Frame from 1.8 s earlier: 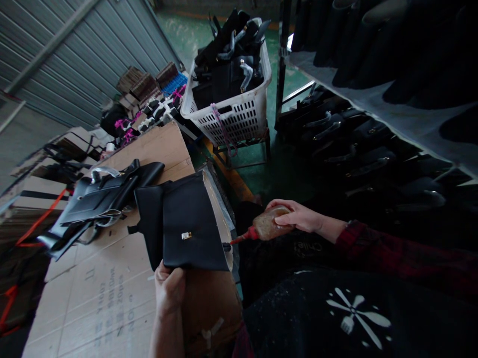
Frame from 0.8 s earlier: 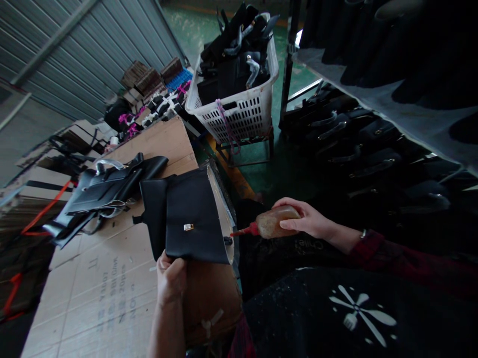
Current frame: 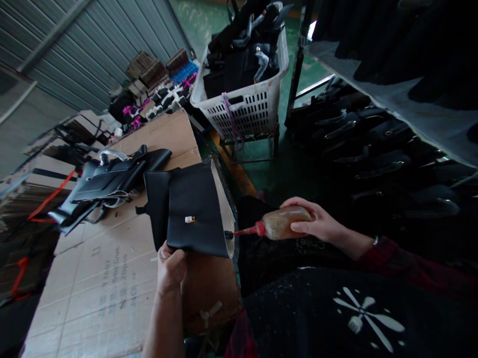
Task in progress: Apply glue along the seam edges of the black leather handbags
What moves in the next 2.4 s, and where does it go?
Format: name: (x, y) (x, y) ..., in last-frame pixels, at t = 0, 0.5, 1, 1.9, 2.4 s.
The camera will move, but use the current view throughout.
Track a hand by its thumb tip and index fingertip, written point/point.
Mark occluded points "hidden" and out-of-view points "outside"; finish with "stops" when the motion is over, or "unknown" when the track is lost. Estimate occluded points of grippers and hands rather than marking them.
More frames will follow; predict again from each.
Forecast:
glue bottle with red nozzle: (284, 223) (288, 229) (286, 224) (284, 243) (284, 235)
right hand: (288, 226)/(282, 210) (292, 238)/(288, 217) (290, 233)/(288, 214) (291, 248)/(283, 229) (291, 241)/(285, 223)

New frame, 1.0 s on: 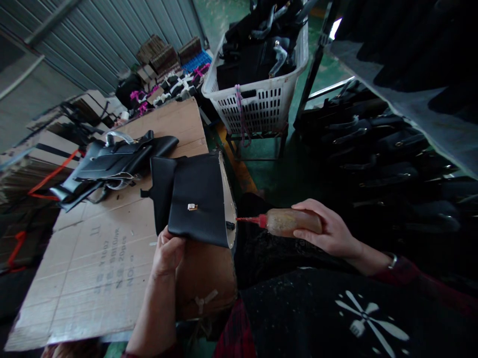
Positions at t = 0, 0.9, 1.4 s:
glue bottle with red nozzle: (289, 222) (286, 240) (286, 232)
right hand: (293, 230)/(292, 212) (292, 245)/(285, 226) (292, 239)/(288, 220)

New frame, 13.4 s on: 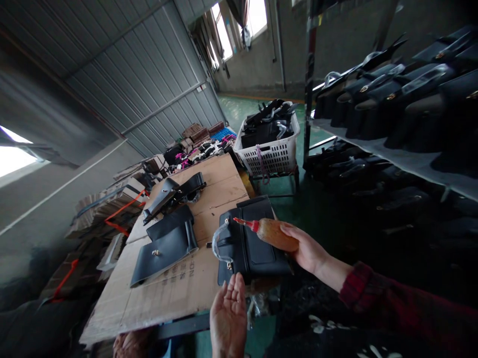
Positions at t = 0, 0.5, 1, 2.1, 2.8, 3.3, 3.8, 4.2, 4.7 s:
glue bottle with red nozzle: (273, 234) (275, 235) (270, 236) (308, 223) (310, 230) (310, 226) (309, 238) (311, 252) (318, 247)
black leather handbag: (252, 246) (250, 248) (240, 244) (234, 248) (236, 248) stops
left hand: (230, 287)/(233, 277) (221, 288)/(220, 283) (218, 261)/(217, 257) (212, 272)/(202, 253) stops
right hand: (281, 228)/(277, 225) (281, 228)/(275, 226) (277, 230)/(269, 227) (310, 226)/(312, 218) (311, 232)/(312, 224) (312, 226)/(315, 220) (311, 237)/(312, 231) (314, 253)/(311, 243) (320, 248)/(319, 238)

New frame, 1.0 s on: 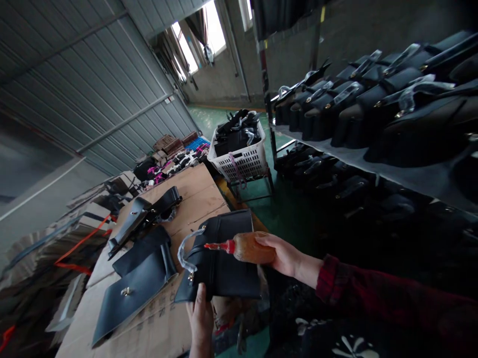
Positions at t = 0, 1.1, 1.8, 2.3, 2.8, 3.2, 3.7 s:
glue bottle with red nozzle: (250, 248) (284, 226) (286, 232) (286, 228) (287, 240) (290, 254) (296, 248)
left hand: (202, 285)/(201, 280) (197, 300)/(184, 279) (198, 301)/(186, 279) (197, 301)/(183, 281) (196, 299)/(187, 281) (196, 302)/(182, 281) (198, 303)/(184, 280)
right hand: (256, 240)/(248, 238) (285, 229)/(287, 220) (288, 234)/(287, 226) (287, 228)/(290, 222) (288, 239)/(289, 232) (293, 255)/(290, 245) (297, 249)/(296, 239)

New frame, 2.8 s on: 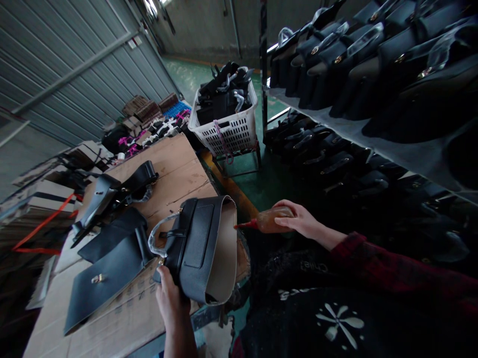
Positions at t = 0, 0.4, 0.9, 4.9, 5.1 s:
glue bottle with red nozzle: (272, 221) (275, 236) (281, 229) hidden (299, 247)
black leather handbag: (202, 249) (202, 248) (204, 246) (209, 241) (210, 240)
left hand: (176, 281)/(166, 265) (177, 283)/(161, 265) (179, 284)/(163, 264) (196, 207)/(182, 195) (210, 196)/(206, 187)
right hand: (274, 220)/(274, 212) (278, 237)/(274, 226) (282, 230)/(281, 219) unknown

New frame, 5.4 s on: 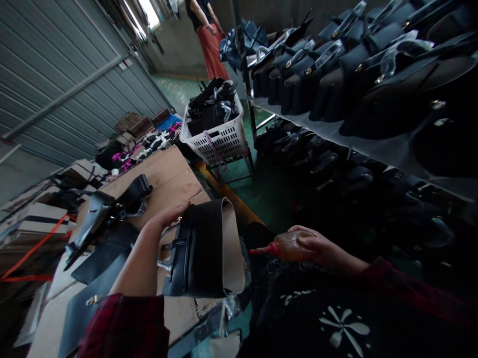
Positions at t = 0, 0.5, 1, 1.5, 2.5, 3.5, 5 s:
glue bottle with red nozzle: (292, 246) (290, 246) (293, 244) (294, 233) (296, 233) (262, 247) (262, 206)
black leather handbag: (205, 250) (211, 271) (208, 278) (206, 257) (205, 258) hidden (178, 247)
left hand: (194, 202)/(192, 207) (195, 226)/(194, 220) (189, 231)/(186, 233) (171, 224)/(170, 222) (153, 309)/(161, 311) unknown
right hand: (299, 241)/(289, 235) (297, 242)/(289, 235) (299, 238)/(290, 233) (302, 225)/(283, 221) (303, 221)/(289, 218) (272, 229)/(253, 227) (265, 210)/(264, 197)

